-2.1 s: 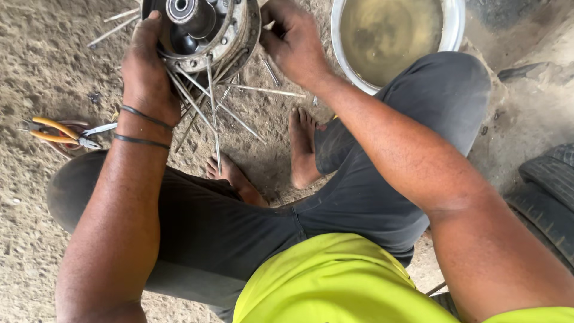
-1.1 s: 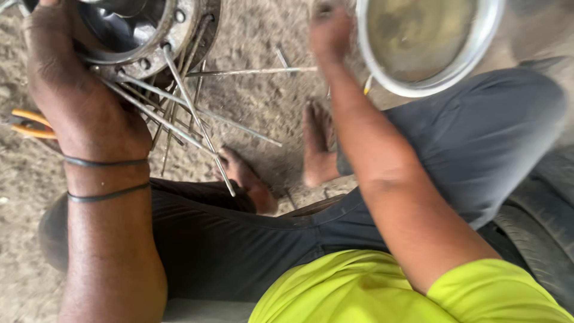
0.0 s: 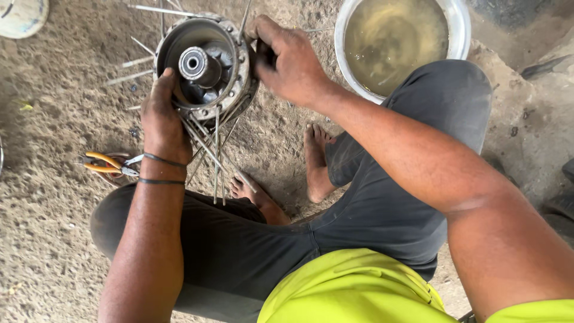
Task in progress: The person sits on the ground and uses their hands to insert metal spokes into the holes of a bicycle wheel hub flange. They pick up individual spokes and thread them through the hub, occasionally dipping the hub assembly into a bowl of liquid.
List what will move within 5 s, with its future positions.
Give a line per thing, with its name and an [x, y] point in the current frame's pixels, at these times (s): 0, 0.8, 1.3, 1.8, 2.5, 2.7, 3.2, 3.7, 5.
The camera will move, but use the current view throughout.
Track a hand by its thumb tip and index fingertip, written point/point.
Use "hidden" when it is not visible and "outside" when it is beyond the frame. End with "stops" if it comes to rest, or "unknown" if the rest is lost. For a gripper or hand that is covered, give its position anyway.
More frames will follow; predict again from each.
metal wheel hub with spokes: [205, 68] [220, 62] [234, 74] [237, 65] [223, 74] [221, 67] [222, 71] [219, 71] [227, 64]
thin metal spoke: hidden hidden hidden hidden [271, 44] [268, 32] hidden hidden hidden
left hand: [164, 73]/[183, 69] [190, 65]/[198, 71] [205, 67]/[195, 67] [206, 63]/[204, 63] [191, 74]/[199, 77] [188, 69]/[198, 76] [192, 73]/[198, 79] [188, 73]/[197, 79] [189, 71]/[202, 71]

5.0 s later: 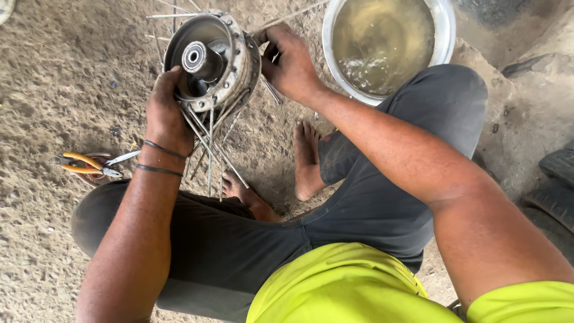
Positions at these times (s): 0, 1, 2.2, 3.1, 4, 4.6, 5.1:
metal wheel hub with spokes: [212, 62] [212, 69] [229, 64] [221, 67] [187, 55] [197, 58] [183, 48]
thin metal spoke: [291, 16] [286, 16] [306, 13] hidden hidden hidden hidden
left hand: [172, 69]/[186, 69] [175, 73]/[192, 73] [195, 63]/[206, 69] [180, 69]/[196, 67] [153, 69]/[176, 60] [157, 71]/[175, 69] [146, 63]/[160, 65]
right hand: [256, 57]/[254, 44] [254, 54]/[255, 53] [324, 15]/[321, 14] [273, 32]/[254, 59] [342, 67]/[343, 61] [244, 85]/[233, 59] [257, 80]/[253, 70]

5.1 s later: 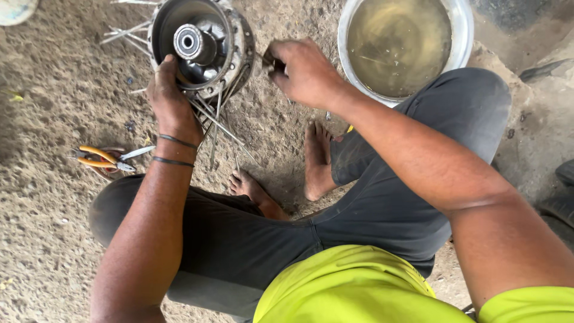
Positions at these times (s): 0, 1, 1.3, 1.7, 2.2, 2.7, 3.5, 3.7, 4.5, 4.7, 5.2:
metal wheel hub with spokes: [201, 46] [218, 54] [228, 64] [230, 62] [237, 70] [263, 74] [271, 75] [265, 61] [255, 72] [257, 78] [264, 81]
left hand: [166, 60]/[178, 62] [187, 62]/[195, 62] [200, 66]/[194, 67] [199, 59]/[205, 66] [206, 70]/[214, 72] [228, 101]/[237, 61] [239, 70]/[244, 78] [233, 61]/[237, 70] [226, 68]/[233, 73] [230, 75]/[229, 79] [238, 76]/[238, 73]
right hand: [273, 79]/[269, 68] [273, 48]/[280, 43] unknown

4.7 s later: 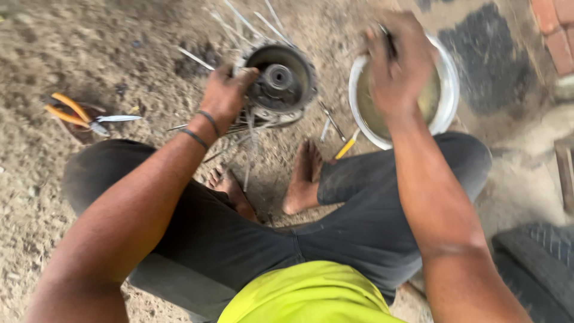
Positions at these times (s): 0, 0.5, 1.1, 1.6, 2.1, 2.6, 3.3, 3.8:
metal wheel hub with spokes: [276, 83] [282, 88] [278, 85] [274, 84] [272, 80] [259, 61] [307, 66] [249, 38]
thin metal spoke: hidden hidden [349, 46] [354, 85] hidden hidden hidden hidden
left hand: [253, 72]/[249, 75] [262, 75]/[260, 73] [258, 74]/[254, 76] [251, 74]/[252, 78] [246, 68]/[248, 73] [229, 52]/[236, 60] [260, 73]/[254, 79] [219, 31]/[231, 31]
right hand: [370, 41]/[372, 32] [337, 56]/[345, 57] [340, 44]/[363, 20] [307, 66]/[315, 62] [328, 56]/[307, 61] [343, 64]/[356, 68] [326, 56]/[328, 65] [318, 81]/[312, 70]

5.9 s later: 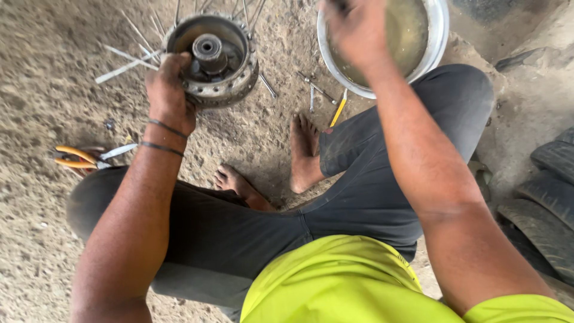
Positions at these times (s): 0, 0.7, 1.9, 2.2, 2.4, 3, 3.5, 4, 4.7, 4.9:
metal wheel hub with spokes: [211, 61] [211, 59] [212, 67] [210, 57] [219, 66] [214, 63] [209, 59] [203, 54] [203, 54] [185, 50]
left hand: [181, 57]/[186, 57] [182, 57]/[193, 57] [187, 61]/[186, 59] [179, 55]/[190, 53] [188, 62]/[199, 59] [185, 59]/[194, 58] [175, 56]/[187, 52] [168, 54]/[182, 50] [165, 56]/[181, 51] [148, 56]/[166, 49]
right hand: [309, 12]/[309, 7] [266, 55]/[266, 42] [323, 12]/[322, 3] [294, 32]/[296, 33] [269, 41]/[271, 48] [264, 35]/[265, 25] [266, 52]/[255, 55] [263, 104]/[260, 104] [287, 23]/outside [307, 33]/[306, 28]

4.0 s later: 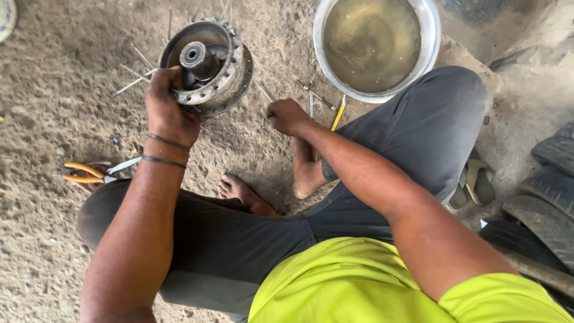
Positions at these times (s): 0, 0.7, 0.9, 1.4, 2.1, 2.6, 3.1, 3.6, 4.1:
metal wheel hub with spokes: [205, 67] [205, 67] [189, 64] [131, 85] [146, 69] [200, 80] [208, 79] [211, 82] [221, 93]
thin metal spoke: hidden hidden hidden [254, 59] [331, 39] hidden hidden hidden hidden
left hand: [172, 69]/[186, 65] [170, 70]/[184, 65] [154, 72]/[170, 64] [85, 99]/[101, 96] [105, 87]/[125, 67] [159, 84]/[172, 81] [174, 79]/[189, 74] [178, 82]/[194, 76] [196, 86]/[196, 83]
right hand: [264, 113]/[261, 113] [284, 34]/[295, 4] [304, 43]/[303, 39] [258, 75]/[264, 71] [320, 33]/[311, 38] [242, 76]/[235, 48] [256, 72]/[246, 52] [255, 71]/[255, 69] [341, 7]/[344, 1]

